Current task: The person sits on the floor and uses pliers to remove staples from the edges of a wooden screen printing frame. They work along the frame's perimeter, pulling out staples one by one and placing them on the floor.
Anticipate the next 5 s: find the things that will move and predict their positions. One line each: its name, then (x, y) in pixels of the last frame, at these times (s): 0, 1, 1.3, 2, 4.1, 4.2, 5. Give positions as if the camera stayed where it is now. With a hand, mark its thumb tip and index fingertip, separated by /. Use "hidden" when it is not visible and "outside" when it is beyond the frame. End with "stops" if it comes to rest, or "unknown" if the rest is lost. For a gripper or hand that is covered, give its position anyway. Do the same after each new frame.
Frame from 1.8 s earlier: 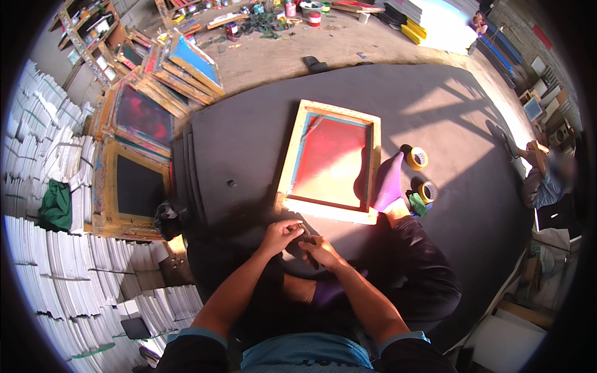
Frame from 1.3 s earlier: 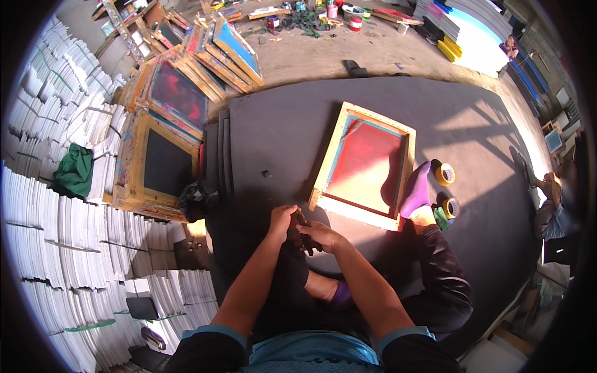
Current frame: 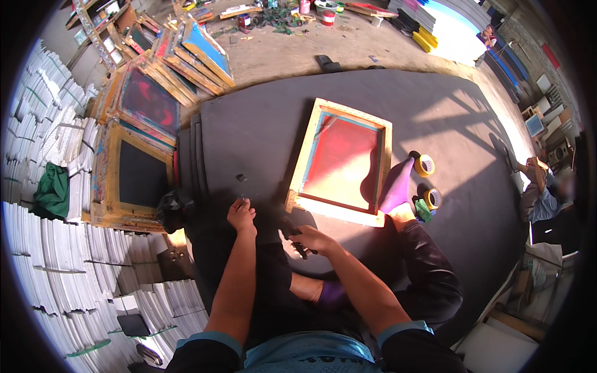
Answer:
black-handled pliers: (295, 240) (348, 228) (351, 225) (345, 228) (305, 245) (309, 241) (354, 232)
left hand: (246, 196)/(246, 201) (286, 209)/(280, 205) (286, 209)/(280, 206) (284, 210)/(278, 209) (277, 206)/(273, 216) (271, 204)/(267, 214) (283, 204)/(278, 205)
right hand: (290, 239)/(292, 242) (342, 229)/(346, 233) (345, 226)/(351, 223) (339, 231)/(345, 231) (297, 241)/(298, 247) (302, 240)/(303, 245) (346, 228)/(350, 236)

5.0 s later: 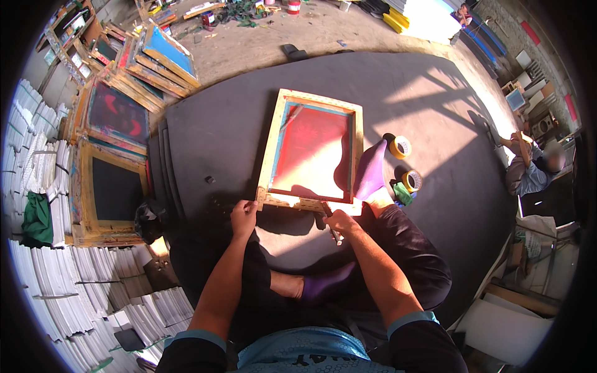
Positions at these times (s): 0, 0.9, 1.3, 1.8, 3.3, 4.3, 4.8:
black-handled pliers: (332, 222) (327, 229) (315, 234) (271, 233) (330, 222) (323, 232) (322, 236)
left hand: (255, 201)/(251, 203) (257, 204)/(253, 208) (274, 212)/(272, 212) (256, 208)/(259, 211) (263, 206)/(256, 203) (263, 210)/(253, 203) (279, 212)/(270, 194)
right hand: (323, 219)/(329, 227) (321, 229)/(324, 234) (311, 239)/(313, 238) (265, 236)/(265, 237) (322, 222)/(326, 228) (315, 237)/(322, 229) (308, 204)/(312, 196)

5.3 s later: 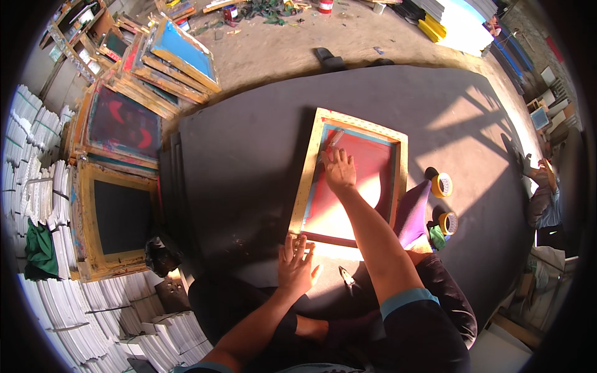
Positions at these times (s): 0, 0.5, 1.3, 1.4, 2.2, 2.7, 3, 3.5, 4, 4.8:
thin screwdriver: (333, 141) (342, 179) (352, 222) (355, 218) (355, 266) (352, 266) (352, 265) (354, 263) (354, 266) (340, 211)
right hand: (330, 166)/(326, 153) (332, 184)/(335, 175) (361, 225)/(360, 219) (360, 227)/(361, 221) (357, 265)/(348, 265) (355, 266)/(347, 267) (354, 265)/(345, 265) (358, 262)/(350, 264) (360, 260)/(348, 263) (344, 218)/(346, 210)

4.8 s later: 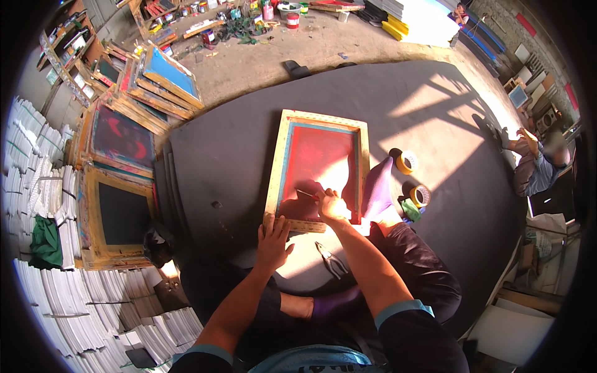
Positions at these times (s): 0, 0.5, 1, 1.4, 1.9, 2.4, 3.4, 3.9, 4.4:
black-handled pliers: (330, 260) (329, 257) (326, 261) (334, 250) (331, 247) (333, 243) (318, 251) (306, 266) (324, 248)
right hand: (318, 203)/(318, 196) (325, 259)/(332, 250) (321, 267)/(324, 256) (328, 247)/(325, 244) (326, 241)/(325, 243) (327, 243)/(328, 245) (313, 255)/(317, 258) (298, 266)/(299, 261) (317, 248)/(322, 254)

